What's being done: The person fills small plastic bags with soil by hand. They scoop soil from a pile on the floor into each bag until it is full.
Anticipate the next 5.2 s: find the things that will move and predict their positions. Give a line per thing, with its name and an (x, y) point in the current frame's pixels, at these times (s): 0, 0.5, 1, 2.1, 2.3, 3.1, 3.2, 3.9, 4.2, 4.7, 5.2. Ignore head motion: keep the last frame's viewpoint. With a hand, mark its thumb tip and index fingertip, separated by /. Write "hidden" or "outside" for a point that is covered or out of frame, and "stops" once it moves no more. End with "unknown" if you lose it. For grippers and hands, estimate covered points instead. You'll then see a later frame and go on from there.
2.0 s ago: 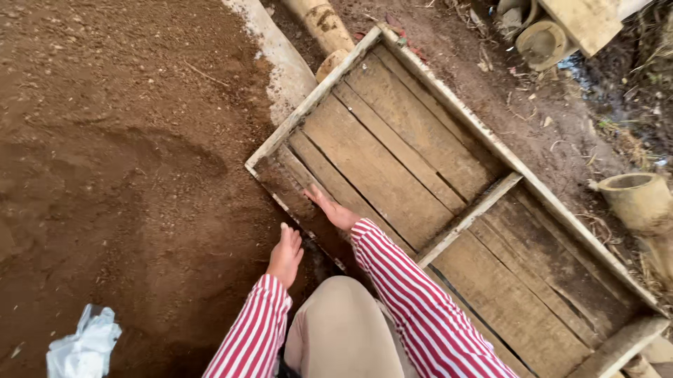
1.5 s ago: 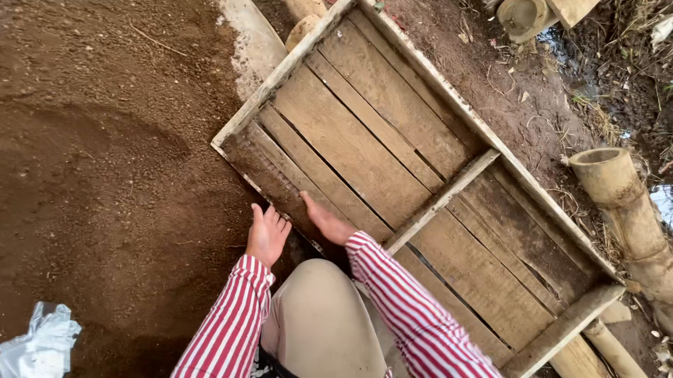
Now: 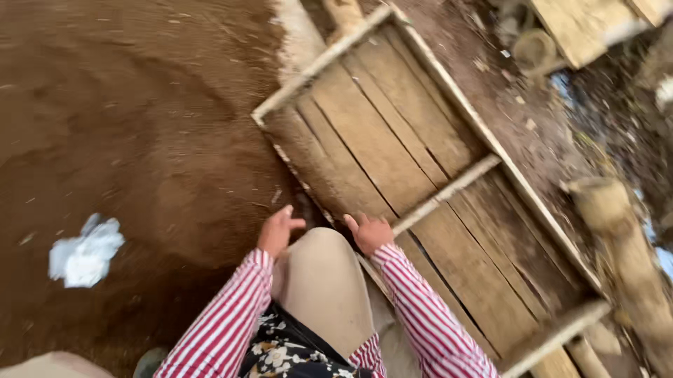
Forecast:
small clear plastic bag: hidden hidden hidden (82, 269) (95, 268) (131, 279) (147, 278) (158, 272) (154, 269) (160, 253) (202, 254)
left hand: (289, 211)/(292, 204) (239, 249)/(237, 236) (236, 268)/(236, 258) (67, 271)/(44, 255) (95, 265)/(97, 265) (119, 277)/(133, 279) (133, 277)/(138, 268) (155, 269)/(158, 274) (157, 277)/(160, 267) (163, 261)/(168, 262) (199, 262)/(201, 261)
right hand: (345, 218)/(360, 220) outside/(192, 377) outside (81, 253)/(78, 254) (91, 261)/(92, 260) (132, 265)/(133, 267) (148, 264)/(146, 264) (274, 213)/(280, 207) (283, 227)/(288, 227) (276, 225)/(278, 220) (205, 200)/(192, 202)

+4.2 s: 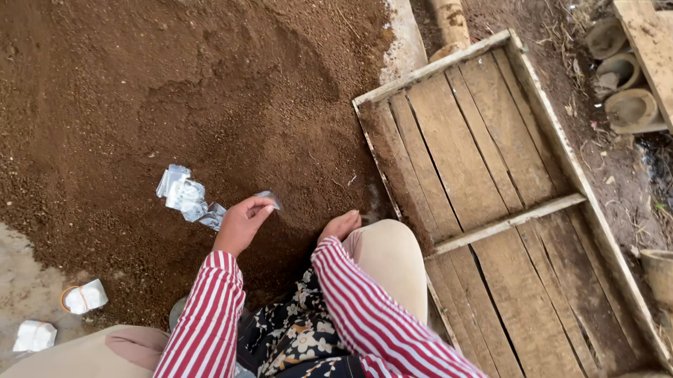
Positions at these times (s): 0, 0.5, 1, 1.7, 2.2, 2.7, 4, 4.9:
small clear plastic bag: (268, 201) (272, 190) (297, 205) (289, 195) (284, 201) (289, 207) (291, 217) (292, 217)
left hand: (270, 208)/(272, 201) (273, 197)/(275, 201) (294, 211)/(293, 212) (291, 204)/(290, 201) (289, 208)/(287, 209) (288, 216)/(285, 216) (291, 218)/(294, 213) (288, 199)/(297, 201)
right hand: (355, 210)/(357, 212) (361, 202)/(359, 200) (323, 155)/(313, 153) (351, 177)/(335, 179) (331, 148)/(317, 153) (331, 159)/(319, 165) (330, 203)/(340, 197) (292, 223)/(284, 212)

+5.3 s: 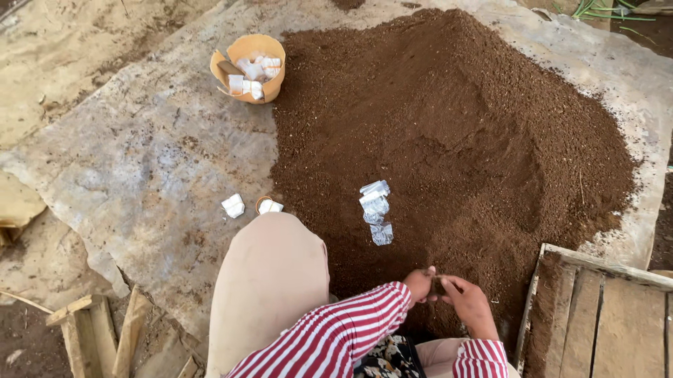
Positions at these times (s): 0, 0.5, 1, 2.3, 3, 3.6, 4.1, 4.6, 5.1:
small clear plastic bag: (436, 286) (434, 290) (431, 282) (460, 270) (451, 263) (456, 270) outside outside outside
left hand: (433, 267)/(439, 282) (431, 266)/(435, 283) (430, 266)/(436, 273) (445, 253)/(458, 266) (429, 238)/(444, 250) (427, 248)/(446, 251) (458, 241)/(460, 239) (443, 230)/(438, 224) (366, 198)/(364, 201)
right hand: (442, 285)/(436, 281) (438, 287)/(434, 283) (455, 284)/(440, 278) (454, 267)/(467, 253) (504, 271)/(484, 263) (443, 275)/(446, 263) outside outside outside

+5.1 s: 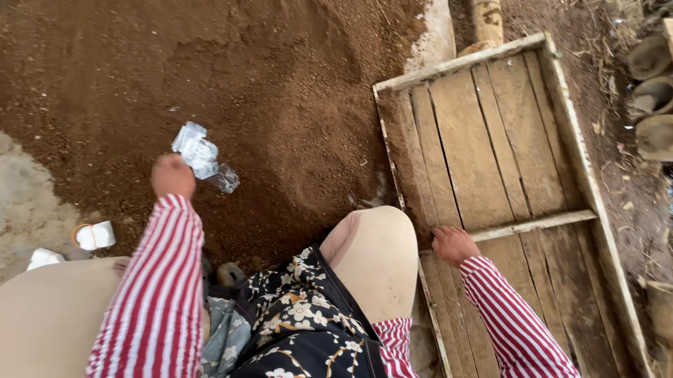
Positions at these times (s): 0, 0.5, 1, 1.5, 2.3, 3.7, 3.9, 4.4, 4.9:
small clear plastic bag: (223, 178) (221, 175) (223, 172) (294, 196) (299, 208) (291, 178) (288, 181) (295, 181) (300, 175)
left hand: (179, 161)/(182, 165) (221, 176)/(209, 186) (230, 170)/(216, 165) (292, 186)/(292, 171) (298, 184)/(304, 196) (296, 191)/(296, 189) (292, 192)/(292, 188) (297, 191)/(298, 188) (295, 184)/(296, 180)
right hand: (433, 238)/(432, 234) (437, 243)/(430, 233) (445, 236)/(440, 223) (296, 179)/(296, 173) (302, 184)/(294, 185) (334, 152)/(317, 157) (320, 159)/(307, 162) (321, 137)/(290, 144) (305, 175)/(301, 165)

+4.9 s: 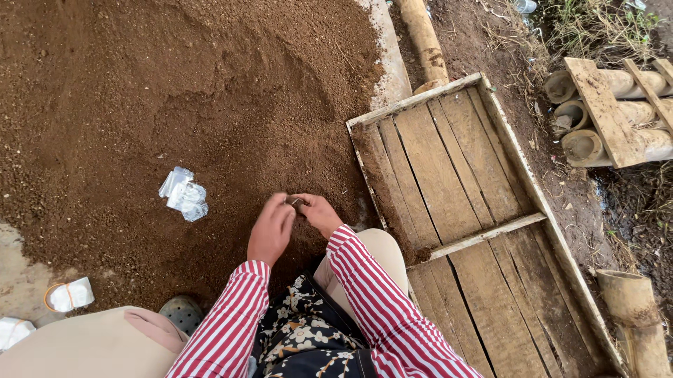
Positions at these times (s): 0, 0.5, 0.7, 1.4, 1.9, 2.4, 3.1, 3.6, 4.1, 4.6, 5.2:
small clear plastic bag: (294, 205) (264, 215) (260, 218) (273, 221) (263, 211) (419, 232) (410, 246) (411, 247) (420, 246) stops
small clear plastic bag: hidden hidden hidden hidden hidden hidden hidden (189, 204) (196, 196) (259, 203) (283, 219)
left hand: (290, 214)/(289, 210) (248, 200)/(268, 208) (245, 203)/(265, 210) (250, 203)/(275, 210) (234, 202)/(248, 189) (237, 196)/(237, 187) (188, 214)/(174, 205) (186, 210)/(182, 214) (201, 199)/(197, 198) (250, 207)/(251, 205) (280, 211)/(278, 212)
right hand: (295, 205)/(290, 196) (307, 205)/(303, 214) (303, 193)/(292, 198) (293, 179)/(275, 185) (273, 215)/(266, 203) (421, 229)/(418, 233) (418, 255)/(406, 239) (420, 252)/(409, 244) (338, 209)/(346, 183) (295, 214)/(295, 209) (287, 208)/(286, 215)

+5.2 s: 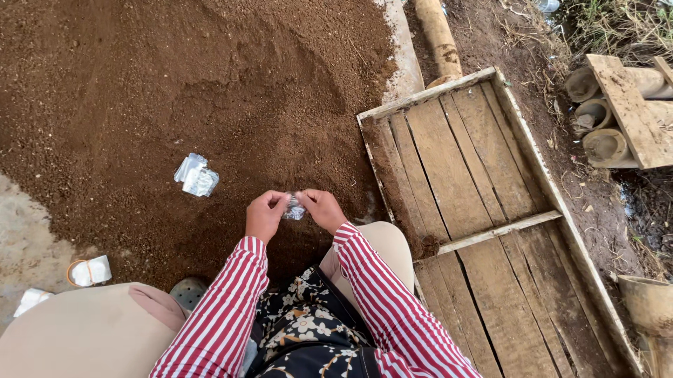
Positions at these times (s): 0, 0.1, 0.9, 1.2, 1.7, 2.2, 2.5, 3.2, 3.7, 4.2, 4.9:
small clear plastic bag: (293, 207) (294, 202) (307, 219) (311, 213) (308, 215) (303, 216) (301, 219) (293, 199) (297, 203) (291, 193) (294, 191)
left hand: (290, 198)/(289, 200) (290, 200)/(290, 200) (304, 204)/(304, 217) (300, 199)/(300, 208) (304, 200)/(305, 207) (304, 220)/(296, 216) (300, 214)/(299, 216) (291, 205)/(288, 210) (301, 211)/(299, 212) (293, 206)/(290, 206) (296, 204)/(295, 200)
right hand: (298, 196)/(297, 202) (300, 196)/(296, 199) (299, 201)/(298, 205) (305, 192)/(303, 196) (305, 189)/(300, 198) (300, 197)/(295, 208) (301, 199)/(295, 210) (311, 163)/(300, 163) (310, 150)/(297, 173) (316, 177)/(312, 186) (300, 175)/(302, 166)

